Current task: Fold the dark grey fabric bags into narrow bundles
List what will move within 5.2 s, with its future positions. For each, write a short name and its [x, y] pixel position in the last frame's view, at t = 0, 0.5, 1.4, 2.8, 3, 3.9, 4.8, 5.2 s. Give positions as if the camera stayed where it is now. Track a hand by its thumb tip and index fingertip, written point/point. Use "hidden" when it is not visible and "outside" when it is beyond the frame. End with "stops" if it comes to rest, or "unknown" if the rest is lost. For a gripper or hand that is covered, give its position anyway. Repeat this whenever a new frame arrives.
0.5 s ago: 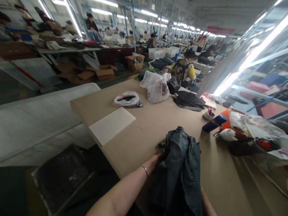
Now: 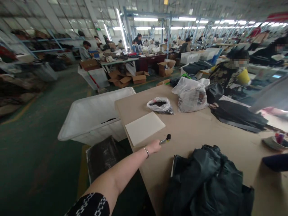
small black-handled mallet: [161, 142] [147, 120] [152, 131] stops
pile of dark grey fabric bags: [209, 185] [208, 189] outside outside outside hidden hidden hidden
left hand: [162, 148]/[161, 148] [144, 124]/[145, 121] outside/[228, 210] outside/[207, 190] outside/[214, 197] outside/[229, 192] outside outside

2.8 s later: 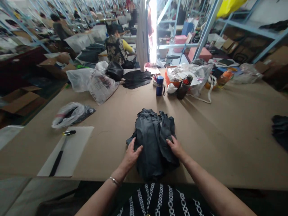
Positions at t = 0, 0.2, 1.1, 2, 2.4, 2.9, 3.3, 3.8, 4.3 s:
pile of dark grey fabric bags: [154, 143] [157, 140] [161, 146] [186, 151] stops
dark grey fabric bag: hidden hidden [162, 151] [157, 155] [165, 159] [179, 173] outside [222, 194] [201, 137]
left hand: [141, 145]/[136, 139] [144, 143]/[140, 138] [143, 139]/[134, 130] [152, 145]/[151, 143] [151, 144]/[150, 138] [164, 181]/[172, 168] [141, 137]/[138, 138] [153, 121]/[153, 124] unknown
right hand: [167, 140]/[169, 135] [148, 162]/[151, 144] [165, 145]/[163, 145] [154, 147]/[153, 138] [167, 148]/[161, 140] [174, 135]/[164, 142] unknown

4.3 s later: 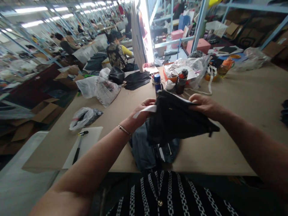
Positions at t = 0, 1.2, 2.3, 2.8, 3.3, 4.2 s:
dark grey fabric bag: [178, 120] [207, 139] [207, 139] [207, 139] [207, 139] hidden
dark grey fabric bag: hidden [160, 136] [168, 166] [161, 152] [181, 124] [211, 145]
right hand: [190, 109]/[191, 107] [157, 140]/[157, 142] unknown

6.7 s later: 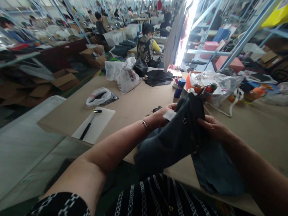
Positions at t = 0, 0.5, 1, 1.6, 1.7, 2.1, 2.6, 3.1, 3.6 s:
pile of dark grey fabric bags: [155, 113] [155, 113] [155, 113] [146, 132] [147, 132] [148, 135] [161, 136] [163, 133] [163, 133]
dark grey fabric bag: [176, 137] [212, 161] [215, 161] stops
dark grey fabric bag: hidden hidden hidden hidden hidden hidden [148, 150] [146, 142] [142, 145]
left hand: [183, 113]/[183, 109] [139, 139]/[138, 140] [151, 144]/[154, 142] [140, 145]/[140, 145] [142, 145]/[142, 147] [141, 139]/[142, 140] [146, 140]/[139, 133] [145, 138]/[145, 138] [136, 133]/[134, 129]
right hand: [196, 120]/[192, 121] [206, 143]/[206, 141] [174, 135]/[174, 136] [143, 153]/[141, 141] [145, 151]/[142, 145] [169, 141]/[167, 135] [191, 142]/[191, 139] [145, 149]/[145, 143] [150, 141]/[150, 144]

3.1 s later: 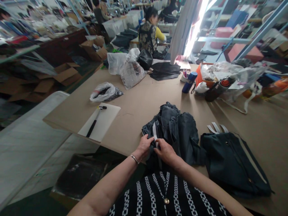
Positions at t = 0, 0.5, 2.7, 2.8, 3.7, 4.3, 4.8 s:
dark grey fabric bag: [155, 141] [151, 144] [252, 150] [255, 158] [245, 167] stops
dark grey fabric bag: hidden hidden hidden hidden [189, 146] [180, 143] [175, 143]
left hand: [155, 137]/[154, 136] [145, 132]/[142, 128] [177, 130]/[177, 129] [173, 137]/[173, 135] [186, 142]/[183, 142] [177, 139]/[173, 131] [171, 142]/[171, 143]
right hand: [155, 149]/[155, 142] [159, 140]/[159, 144] [281, 140]/[282, 138] [281, 147]/outside [192, 142]/[190, 145] [181, 143]/[180, 141] [174, 145]/[173, 141]

